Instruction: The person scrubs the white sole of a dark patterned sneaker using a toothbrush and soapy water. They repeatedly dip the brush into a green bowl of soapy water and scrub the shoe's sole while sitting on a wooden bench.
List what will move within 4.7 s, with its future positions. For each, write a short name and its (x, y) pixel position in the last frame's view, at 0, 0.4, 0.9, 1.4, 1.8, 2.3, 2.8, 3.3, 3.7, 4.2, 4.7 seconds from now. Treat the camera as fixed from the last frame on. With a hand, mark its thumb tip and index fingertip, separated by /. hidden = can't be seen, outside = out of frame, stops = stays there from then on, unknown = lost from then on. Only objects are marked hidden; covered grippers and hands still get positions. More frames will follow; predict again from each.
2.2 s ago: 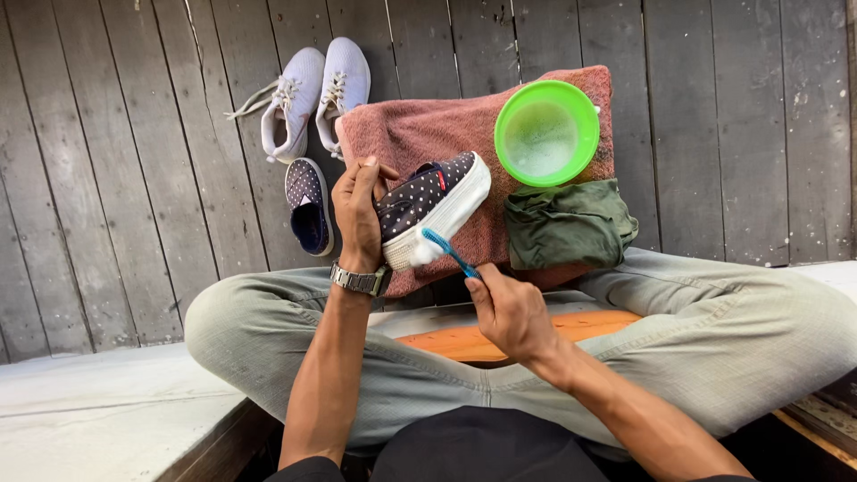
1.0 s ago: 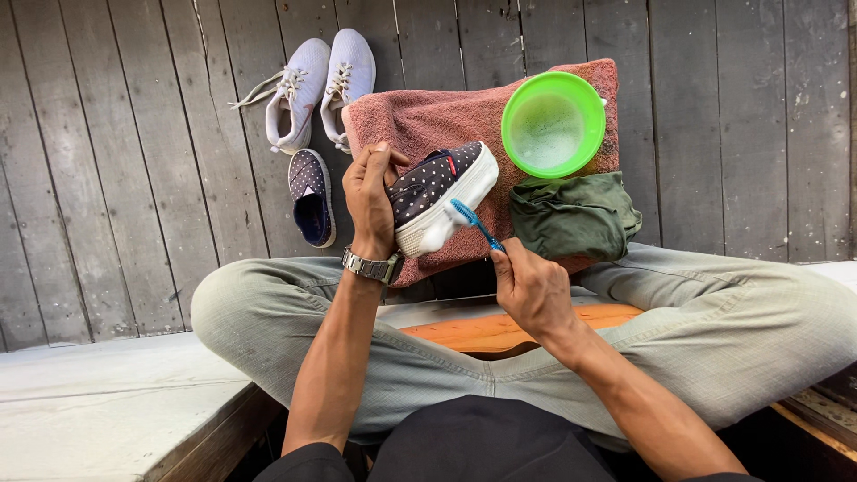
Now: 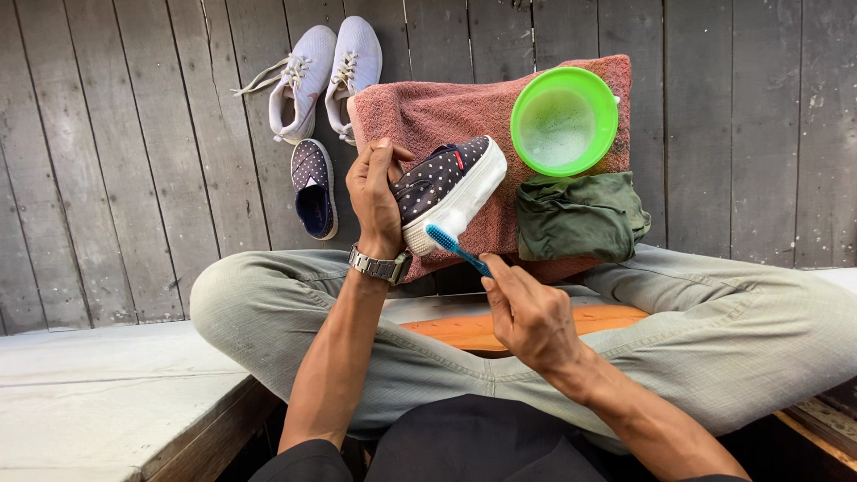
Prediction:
blue toothbrush: (466, 256) (469, 254) (485, 244) (477, 256) (485, 255) (497, 247) (483, 241) (486, 226) (486, 226) (505, 204) (493, 211)
left hand: (385, 140)/(409, 155) (389, 142)/(413, 160) (388, 143)/(412, 158) (397, 145)/(422, 162) (398, 147)/(424, 164) (394, 146)/(420, 161) (381, 141)/(405, 155) stops
right hand: (488, 281)/(478, 255) (490, 278)/(481, 250) (509, 265)/(501, 240) (510, 267)/(496, 242) (526, 256)/(502, 237) (540, 244)/(519, 227) (502, 254)/(492, 236) (495, 246)/(489, 232) (494, 247)/(488, 233) (514, 228)/(505, 218) (503, 235)/(494, 224)

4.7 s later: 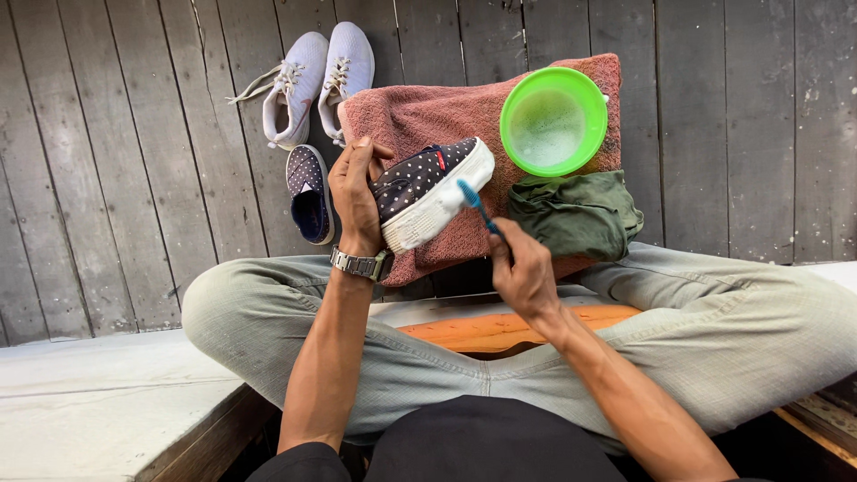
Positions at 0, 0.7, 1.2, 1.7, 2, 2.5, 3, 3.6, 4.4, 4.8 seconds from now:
blue toothbrush: (483, 213) (492, 206) (491, 198) (478, 207) (481, 201) (497, 189) (475, 214) (474, 220) (453, 250) (454, 254)
right hand: (494, 236)/(485, 225) (499, 227)/(492, 217) (500, 221)/(495, 208) (485, 231)/(482, 214) (491, 226)/(486, 214) (505, 215)/(503, 204) (484, 236)/(481, 222) (489, 245)/(481, 232) (475, 272)/(466, 245) (478, 272)/(470, 242)

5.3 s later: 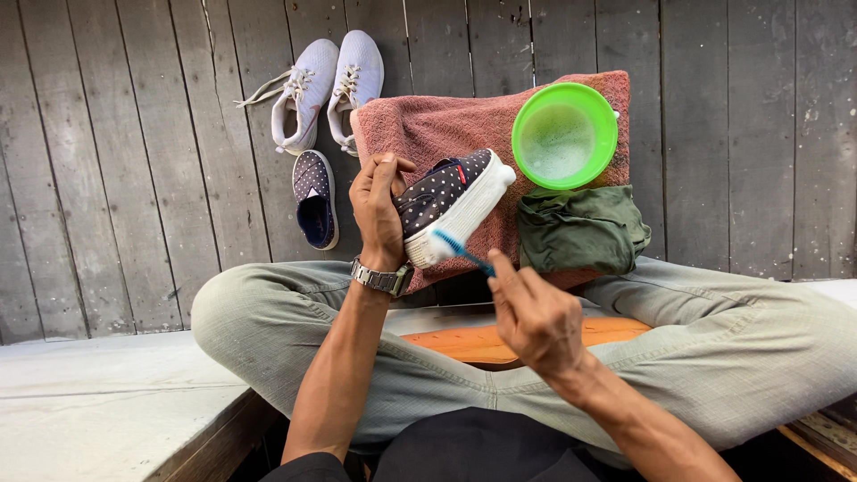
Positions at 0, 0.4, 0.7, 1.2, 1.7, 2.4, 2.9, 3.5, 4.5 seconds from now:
blue toothbrush: (473, 258) (468, 265) (482, 253) (493, 252) (494, 253) (501, 240) (513, 222) (518, 223) (482, 254)
right hand: (496, 280)/(489, 251) (492, 287)/(484, 256) (508, 273)/(499, 243) (541, 249)/(511, 236) (550, 250)/(507, 229) (528, 239)/(515, 227) (524, 228)/(520, 219) (534, 229)/(527, 231) (496, 280)/(490, 261)

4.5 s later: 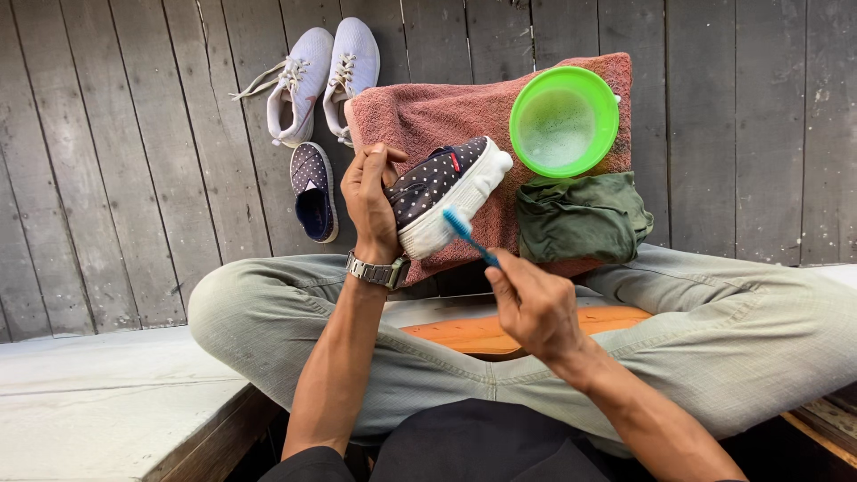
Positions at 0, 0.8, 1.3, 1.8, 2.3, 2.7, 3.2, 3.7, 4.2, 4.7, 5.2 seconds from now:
blue toothbrush: (478, 246) (477, 243) (505, 213) (507, 203) (469, 245) (479, 231) (498, 204) (514, 195) (496, 208) (514, 191) (490, 214)
right hand: (492, 272)/(486, 253) (488, 268)/(483, 253) (517, 239)/(504, 233) (519, 230)/(510, 228) (481, 272)/(475, 260) (494, 256)/(488, 245) (507, 226)/(499, 221) (523, 218)/(511, 218) (506, 231)/(502, 232) (521, 217)/(521, 216) (504, 230)/(502, 226)

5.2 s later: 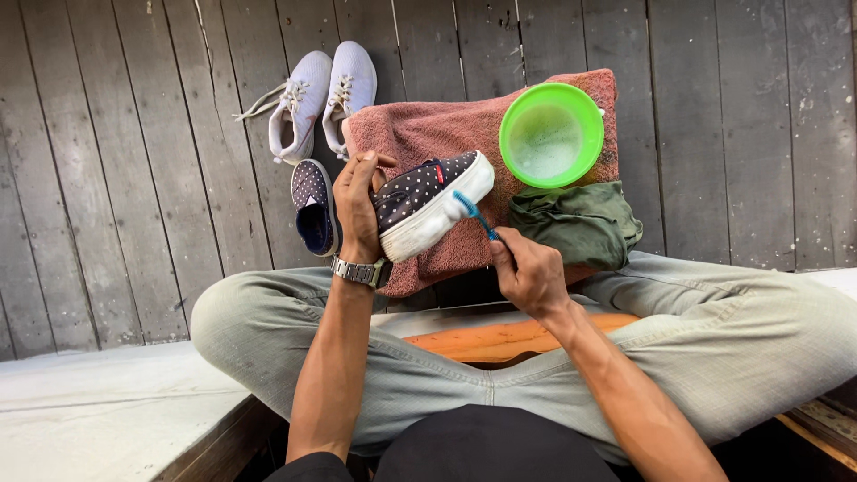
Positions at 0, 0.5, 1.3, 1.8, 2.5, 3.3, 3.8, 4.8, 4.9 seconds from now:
dark polka-dot sneaker with white sole: (431, 204) (425, 201) (435, 202) (440, 202) (441, 205) (431, 202) (420, 200) (413, 201) (413, 200)
blue toothbrush: (482, 222) (499, 200) (485, 223) (457, 257) (464, 253) (482, 218) (481, 204) (491, 192) (481, 198)
left hand: (372, 154)/(391, 162) (367, 148)/(387, 154) (374, 157)/(392, 163) (377, 161)/(396, 166) (379, 159)/(400, 165) (371, 156)/(389, 162) (358, 156)/(376, 159) (348, 162)/(366, 159) (349, 163)/(367, 160)
right hand: (496, 237)/(494, 234) (507, 224)/(500, 229) (496, 249)/(486, 248) (473, 276)/(465, 269) (477, 279)/(471, 267) (494, 244)/(493, 236) (489, 228)/(489, 227) (498, 212)/(499, 214) (491, 218)/(491, 218)

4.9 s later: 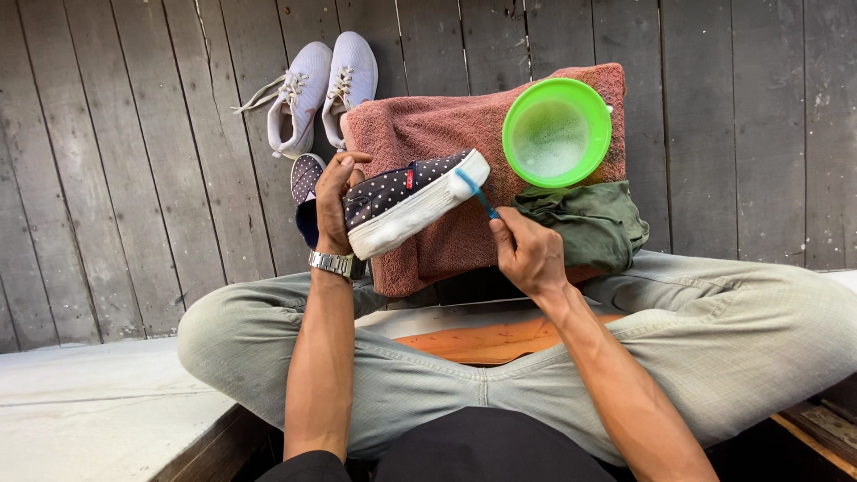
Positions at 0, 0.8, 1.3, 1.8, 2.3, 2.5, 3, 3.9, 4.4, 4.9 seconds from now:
dark polka-dot sneaker with white sole: (412, 201) (411, 201) (415, 200) (412, 198) (412, 198) (412, 198) (413, 198) (421, 203) (427, 205) (430, 206)
blue toothbrush: (482, 199) (496, 190) (505, 183) (498, 189) (501, 185) (505, 184) (496, 192) (483, 212) (501, 208) (470, 233)
left hand: (347, 163)/(365, 159) (348, 160)/(365, 158) (349, 155)/(369, 152) (344, 156)/(362, 152) (342, 154)/(359, 148) (344, 154)/(361, 149) (345, 153)/(363, 149) (356, 155)/(374, 151) (366, 162)/(380, 153) (369, 162)/(381, 156)
right hand: (493, 221)/(493, 220) (504, 212)/(502, 213) (516, 202)/(510, 213) (503, 207)/(499, 211) (511, 207)/(505, 213) (516, 204)/(509, 211) (504, 213)/(500, 214) (496, 228)/(496, 240) (512, 229)/(511, 242) (486, 258)/(481, 269)

